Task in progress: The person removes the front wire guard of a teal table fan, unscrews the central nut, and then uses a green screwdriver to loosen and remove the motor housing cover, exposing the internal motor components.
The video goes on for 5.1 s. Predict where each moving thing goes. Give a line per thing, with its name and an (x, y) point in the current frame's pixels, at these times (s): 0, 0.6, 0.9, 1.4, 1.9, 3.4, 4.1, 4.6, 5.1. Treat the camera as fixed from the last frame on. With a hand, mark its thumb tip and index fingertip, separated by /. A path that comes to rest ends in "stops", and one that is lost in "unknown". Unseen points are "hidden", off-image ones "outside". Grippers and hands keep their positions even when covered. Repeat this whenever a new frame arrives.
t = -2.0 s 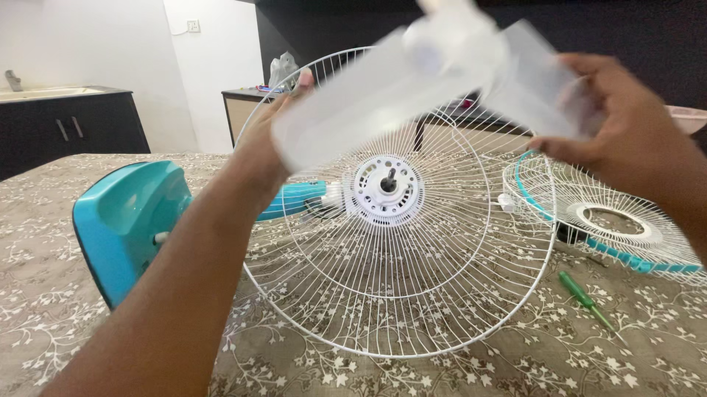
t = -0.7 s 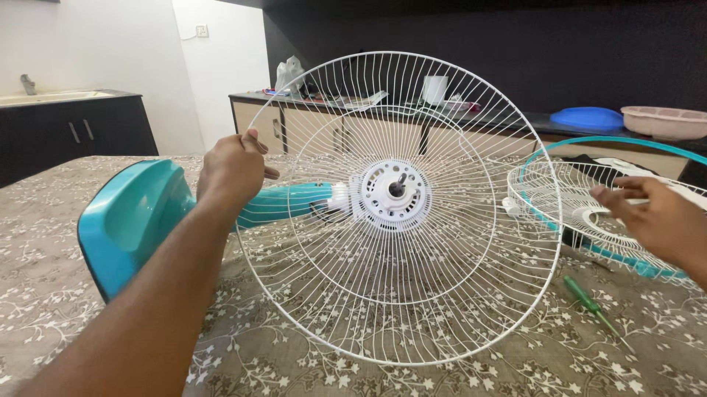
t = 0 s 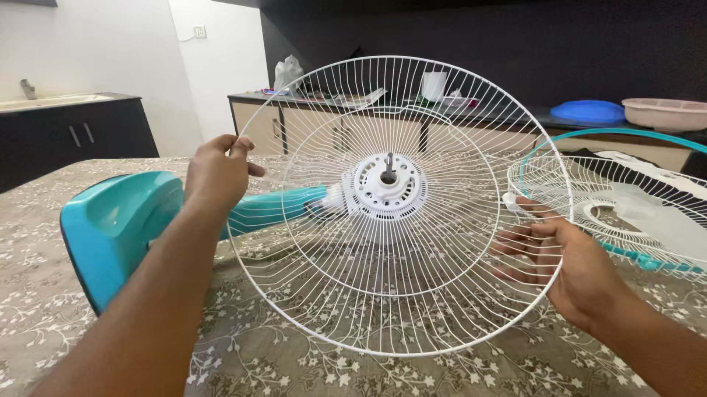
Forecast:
teal table fan body with white motor: (250, 213) (248, 213) (245, 216) (262, 213) (230, 219) (224, 219) stops
left hand: (245, 140)/(249, 149) (253, 158)/(254, 155) (250, 147)/(254, 158) (307, 125)/(274, 90) (396, 219)/(391, 165) (407, 200)/(384, 171) (416, 189)/(387, 164) (417, 186)/(389, 164) (406, 174)/(388, 163)
right hand: (540, 223)/(517, 207) (550, 226)/(523, 206) (551, 224)/(522, 207) (552, 221)/(523, 199) (546, 223)/(517, 200) (395, 171)/(386, 162) (390, 167)/(384, 160) (392, 165)/(386, 158) (396, 164)/(391, 158)

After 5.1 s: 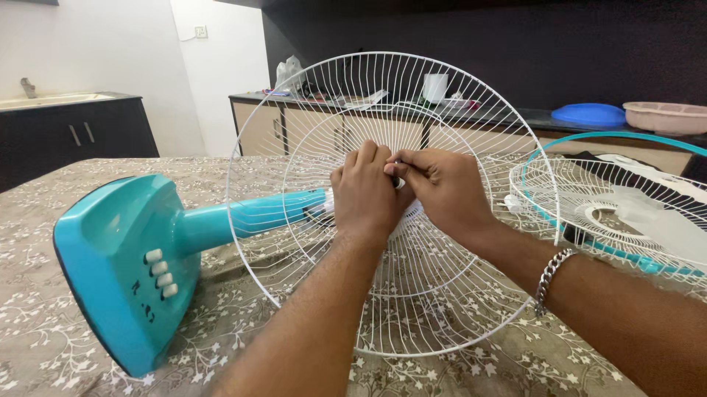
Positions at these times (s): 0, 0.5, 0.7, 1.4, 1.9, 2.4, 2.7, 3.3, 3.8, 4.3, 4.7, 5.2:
left hand: (408, 176)/(390, 165) (394, 212)/(391, 165) (393, 207)/(388, 172) (393, 209)/(386, 169) (394, 203)/(380, 167) (400, 195)/(375, 172) (406, 193)/(373, 176) (409, 213)/(394, 160) (411, 204)/(389, 152) (401, 210)/(386, 165) (403, 205)/(391, 154) (411, 203)/(393, 156)

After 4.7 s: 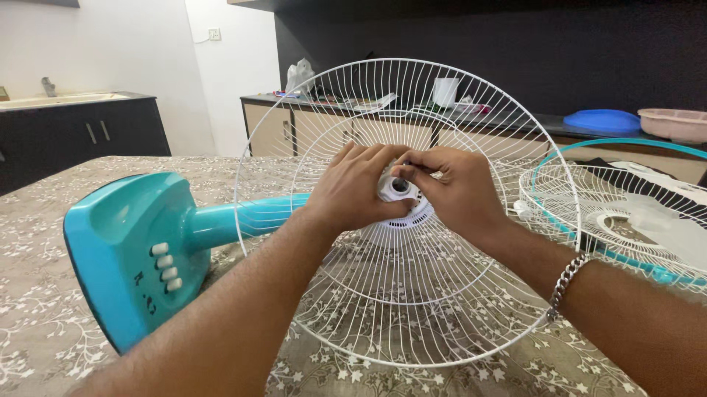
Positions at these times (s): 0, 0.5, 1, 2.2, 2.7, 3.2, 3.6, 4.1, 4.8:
left hand: (412, 209)/(401, 158) (420, 206)/(403, 159) (422, 186)/(386, 162) (422, 195)/(396, 171) (391, 209)/(394, 173) (419, 211)/(389, 175) (418, 192)/(405, 158) (413, 207)/(396, 177) (392, 214)/(376, 181)

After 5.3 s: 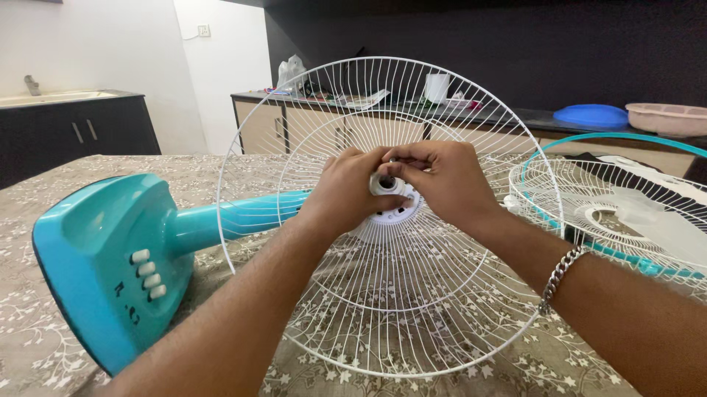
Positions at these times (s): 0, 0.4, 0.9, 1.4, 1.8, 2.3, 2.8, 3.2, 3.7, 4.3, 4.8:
left hand: (408, 210)/(393, 160) (395, 209)/(378, 167) (403, 210)/(390, 168) (397, 206)/(386, 162) (409, 197)/(390, 172) (394, 214)/(395, 177) (398, 212)/(395, 162) (410, 198)/(383, 169) (394, 209)/(389, 170) (405, 203)/(364, 178) (388, 216)/(395, 159)

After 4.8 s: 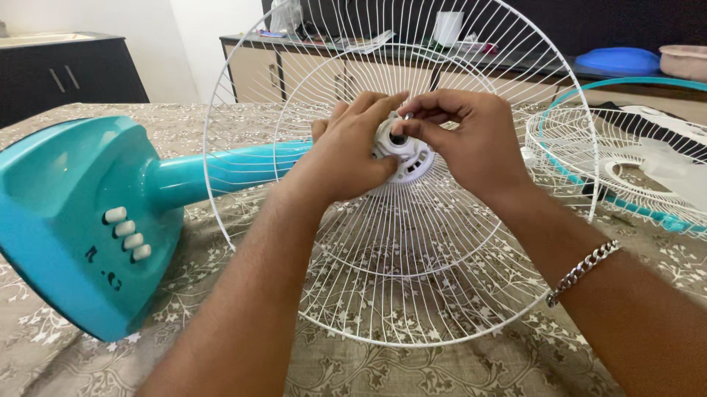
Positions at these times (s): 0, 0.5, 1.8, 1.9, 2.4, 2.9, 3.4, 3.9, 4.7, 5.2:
white plastic guard nut: (398, 139) (400, 137) (395, 137) (396, 135) (395, 133) (398, 137) (393, 135) (401, 126) (397, 124) (396, 115)
teal table fan body with white motor: (208, 176) (206, 176) (205, 176) (204, 176) (207, 176) (193, 172) (179, 171) (204, 173) stops
left hand: (396, 171)/(406, 102) (423, 148)/(394, 94) (397, 166)/(399, 113) (399, 166)/(390, 116) (414, 169)/(373, 119) (411, 162)/(383, 123) (403, 170)/(398, 110) (418, 151)/(370, 139) (412, 162)/(373, 121) (412, 153)/(391, 115)
right hand: (405, 128)/(404, 114) (407, 124)/(405, 110) (404, 122)/(403, 112) (405, 122)/(404, 112) (406, 124)/(405, 117) (403, 125)/(403, 118) (393, 122)/(415, 93) (394, 121)/(414, 97) (395, 118)/(422, 94) (397, 117)/(402, 121)

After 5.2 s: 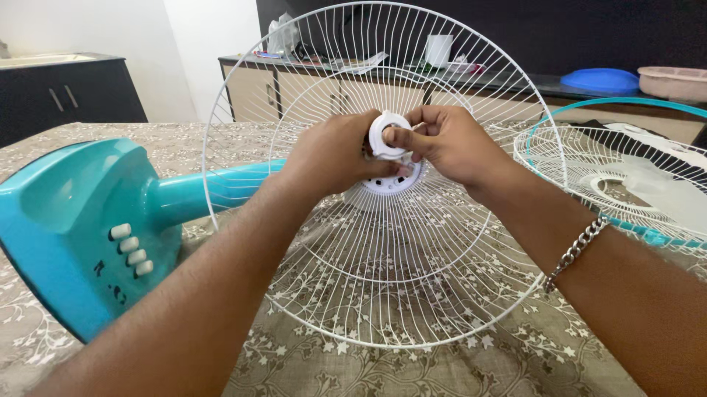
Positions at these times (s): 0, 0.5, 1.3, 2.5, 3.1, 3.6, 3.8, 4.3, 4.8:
white rear wire guard: (389, 169) (391, 168) (395, 164) (543, 41) (585, 97) (636, 165) stops
white plastic guard nut: (389, 136) (589, 69) hidden hidden hidden hidden hidden hidden hidden
teal table fan body with white motor: (203, 193) (206, 192) (203, 193) (252, 206) (219, 206) (223, 207) (222, 207) (222, 207) (207, 193)
left hand: (403, 171)/(384, 135) (404, 162)/(403, 145) (401, 161)/(394, 79) (314, 44)/(303, 16) (380, 260)/(399, 159) (377, 274)/(405, 178) (373, 271)/(408, 186) (376, 260)/(390, 186) (367, 221)/(359, 140)
right hand: (388, 138)/(394, 142) (605, 54)/(601, 71) (581, 122)/(545, 117) (672, 103)/(645, 103) unknown

